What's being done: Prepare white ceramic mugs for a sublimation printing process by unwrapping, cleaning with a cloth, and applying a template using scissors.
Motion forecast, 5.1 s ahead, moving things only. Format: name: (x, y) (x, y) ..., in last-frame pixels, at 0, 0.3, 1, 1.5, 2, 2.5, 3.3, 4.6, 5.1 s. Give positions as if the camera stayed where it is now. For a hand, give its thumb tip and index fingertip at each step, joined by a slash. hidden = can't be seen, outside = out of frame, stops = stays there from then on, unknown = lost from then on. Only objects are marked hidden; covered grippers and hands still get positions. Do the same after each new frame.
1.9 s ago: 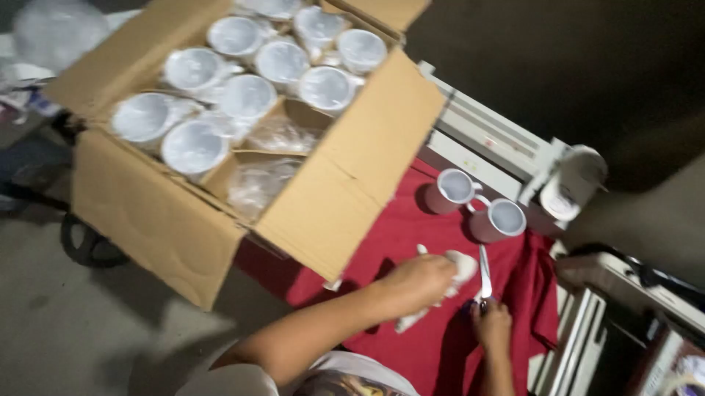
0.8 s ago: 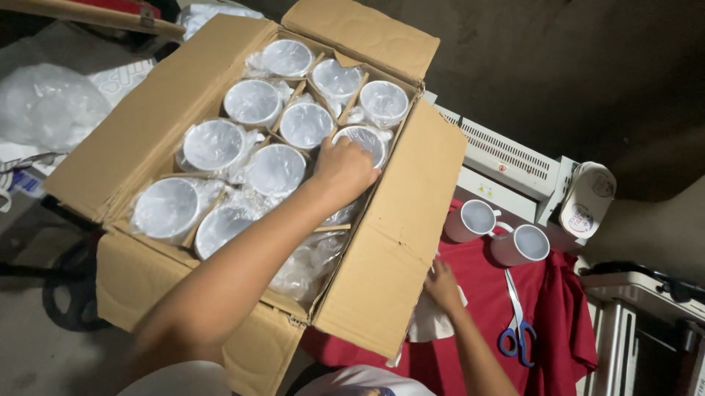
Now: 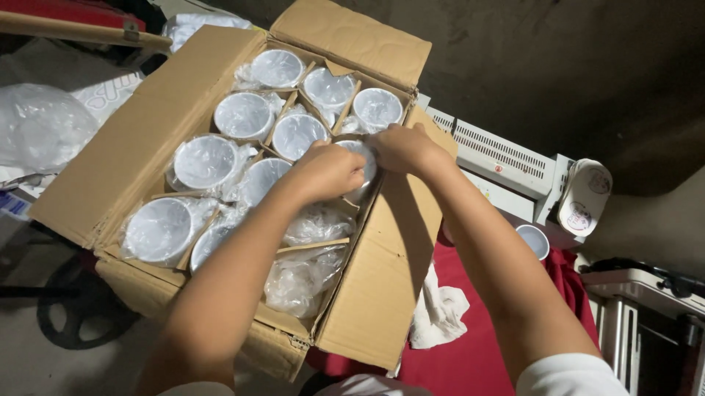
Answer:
white ceramic mug: (355, 165) (354, 166) (369, 82) (349, 96) (334, 89) (341, 95) (368, 121) (310, 74) (346, 91)
clear plastic mug bag: (357, 163) (355, 161) (371, 68) (351, 85) (339, 89) (344, 106) (366, 129) (313, 80) (341, 84)
left hand: (358, 176)/(350, 178) (353, 169)/(342, 169) (324, 96)/(335, 88) (283, 74)/(322, 67) (267, 79)/(310, 68) (274, 75)/(321, 71) (314, 84)/(361, 90) (271, 94)/(305, 81) (281, 93)/(304, 83)
right hand: (379, 156)/(374, 154) (386, 143)/(370, 129) (412, 95)/(404, 98) (405, 105)/(393, 118) (390, 132)/(387, 141) (433, 96)/(421, 111) (410, 45)/(408, 51) (356, 163)/(343, 156) (388, 117)/(390, 103)

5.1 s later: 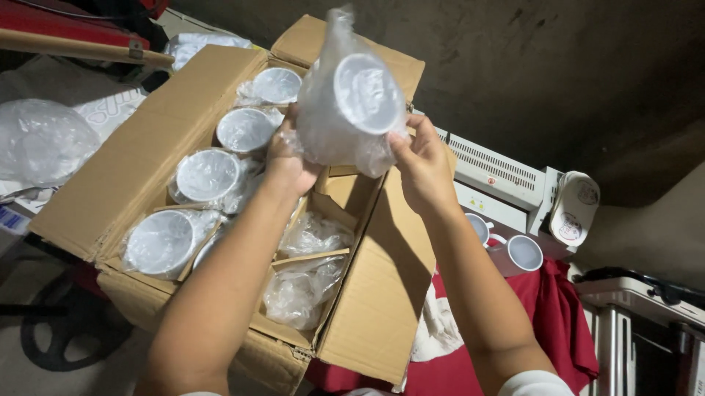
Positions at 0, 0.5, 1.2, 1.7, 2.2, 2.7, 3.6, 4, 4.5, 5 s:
white ceramic mug: (350, 108) (355, 137) (378, 136) (409, 131) (406, 137) (413, 144) (487, 235) (504, 274) (460, 285) (432, 281)
clear plastic mug bag: (345, 101) (336, 119) (331, 126) (380, 136) (362, 176) (359, 169) (333, 172) (359, 211) stops
left hand: (285, 109)/(308, 100) (281, 108)/(284, 119) (278, 94)/(266, 74) (342, 153)/(362, 140) (345, 207)/(340, 201) (362, 194)/(358, 182) (340, 193)/(329, 195) (472, 366)/(477, 333) (473, 309)/(477, 308) (437, 301)/(447, 305)
right hand: (392, 134)/(393, 120) (404, 142)/(391, 142) (436, 136)/(409, 130) (450, 146)/(442, 166) (445, 157)/(425, 147) (444, 171)/(426, 175) (532, 257)/(529, 249) (555, 301)/(541, 309) (480, 329)/(476, 318) (498, 332)/(489, 319)

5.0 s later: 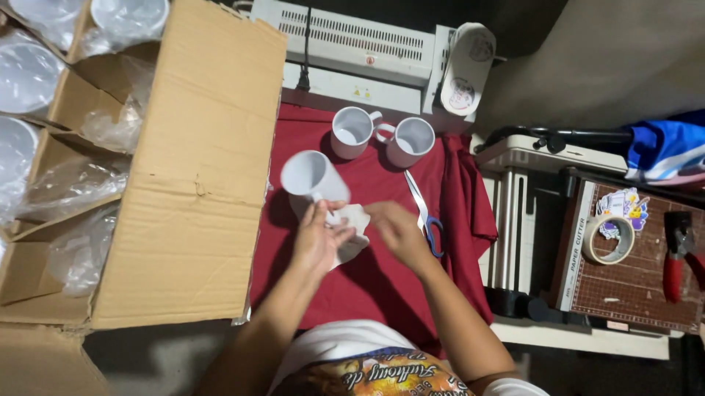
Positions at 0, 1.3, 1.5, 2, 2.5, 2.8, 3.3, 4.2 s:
white ceramic mug: (314, 184) (362, 194) (360, 193) (367, 205) (378, 196) (366, 214) (362, 203) (385, 192)
white wiping cloth: (350, 232) (395, 221) (388, 226) (387, 242) (379, 241) (357, 259) (370, 251) (385, 241)
left hand: (322, 203)/(335, 205) (364, 234)/(350, 239) (362, 236)/(348, 240) (366, 244)/(354, 244) (355, 213)/(329, 182) (366, 212)/(331, 175) (338, 201)/(338, 172) (341, 193)/(349, 170)
right hand: (377, 221)/(368, 210) (399, 235)/(389, 211) (391, 245)/(372, 215) (403, 216)/(369, 216) (361, 257)/(363, 204) (343, 281)/(340, 226) (407, 220)/(362, 201) (421, 220)/(386, 197)

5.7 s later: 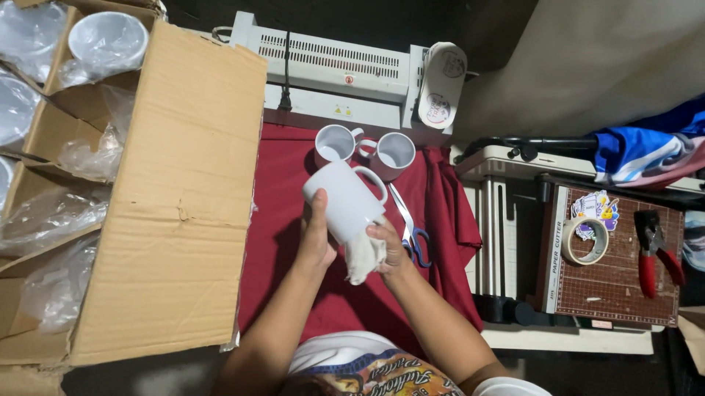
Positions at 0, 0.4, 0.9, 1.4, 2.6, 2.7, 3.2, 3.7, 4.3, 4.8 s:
white ceramic mug: (344, 202) (311, 187) (311, 189) (329, 197) (351, 205) (360, 197) (356, 206) (332, 185) (331, 203) (353, 218)
white wiping cloth: (363, 256) (379, 232) (435, 225) (354, 252) (356, 276) (351, 263) (351, 265) (379, 250) (376, 217) (382, 254)
left hand: (319, 192)/(331, 181) (274, 180)/(309, 169) (266, 183)/(309, 169) (302, 193)/(317, 182) (317, 203)/(346, 189) (322, 197)/(331, 181) (346, 203)/(339, 182) (301, 177)/(331, 163) (326, 207)/(313, 186) (353, 227)/(330, 186)
right hand: (372, 229)/(350, 203) (407, 219)/(380, 202) (456, 216)/(432, 192) (356, 248)/(341, 220) (359, 240)/(346, 216) (362, 240)/(350, 219) (349, 250)/(342, 240) (384, 238)/(357, 222) (388, 235)/(385, 214) (379, 201)/(367, 190)

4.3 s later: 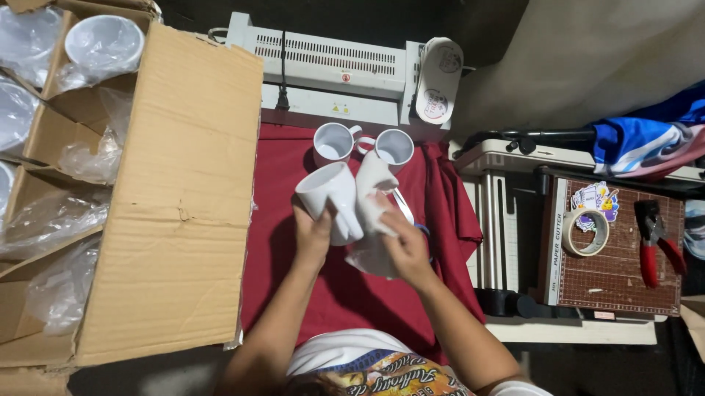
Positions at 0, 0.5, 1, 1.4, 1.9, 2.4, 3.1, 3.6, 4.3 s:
white ceramic mug: (329, 201) (351, 216) (358, 219) (363, 230) (366, 213) (355, 211) (358, 224) (357, 223) (360, 243)
white wiping cloth: (374, 215) (381, 252) (386, 258) (396, 275) (390, 251) (381, 258) (387, 254) (388, 260) (380, 204)
left hand: (324, 205)/(312, 185) (352, 225)/(329, 184) (353, 230)/(341, 185) (338, 212)/(346, 185) (317, 210)/(327, 212) (310, 198)/(317, 192) (364, 247)/(332, 191) (363, 261)/(328, 199) (363, 280)/(341, 212)
right hand: (388, 233)/(384, 211) (378, 198)/(366, 188) (396, 201)/(379, 191) (383, 209)/(367, 208) (407, 200)/(391, 189) (401, 190)/(356, 190) (390, 185)/(363, 175) (388, 192)/(374, 200) (374, 217)/(365, 210)

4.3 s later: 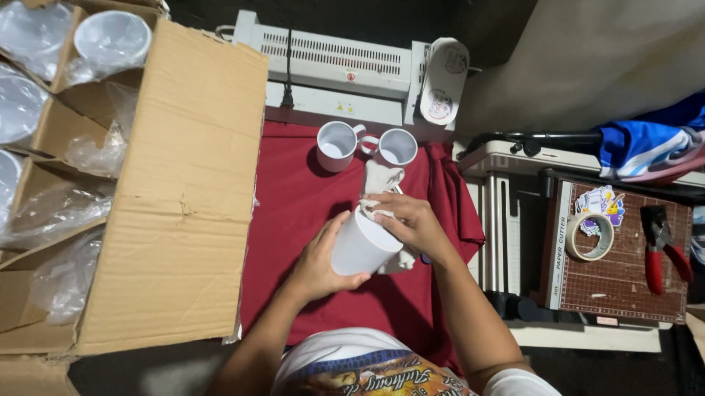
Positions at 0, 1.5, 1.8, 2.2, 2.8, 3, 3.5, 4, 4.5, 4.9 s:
white ceramic mug: (365, 242) (298, 198) (309, 202) (322, 201) (315, 192) (338, 202) (337, 202) (339, 210) (341, 208) (347, 201)
white wiping cloth: (386, 204) (330, 211) (338, 232) (336, 260) (349, 232) (382, 222) (348, 259) (335, 264) (340, 262) (363, 253)
left hand: (367, 279)/(346, 211) (292, 207)/(330, 198) (306, 214)/(300, 203) (329, 219)/(304, 195) (301, 205)/(316, 194) (332, 214)/(325, 196) (322, 226)/(331, 197) (342, 212)/(304, 182) (296, 219)/(295, 187) (305, 210)/(314, 180)
right hand: (379, 217)/(371, 209) (341, 243)/(344, 226) (317, 280)/(319, 233) (346, 275)/(314, 225) (353, 248)/(339, 225) (344, 242)/(336, 231) (351, 215)/(341, 207) (343, 249)/(327, 233) (353, 232)/(344, 214) (371, 214)/(348, 209)

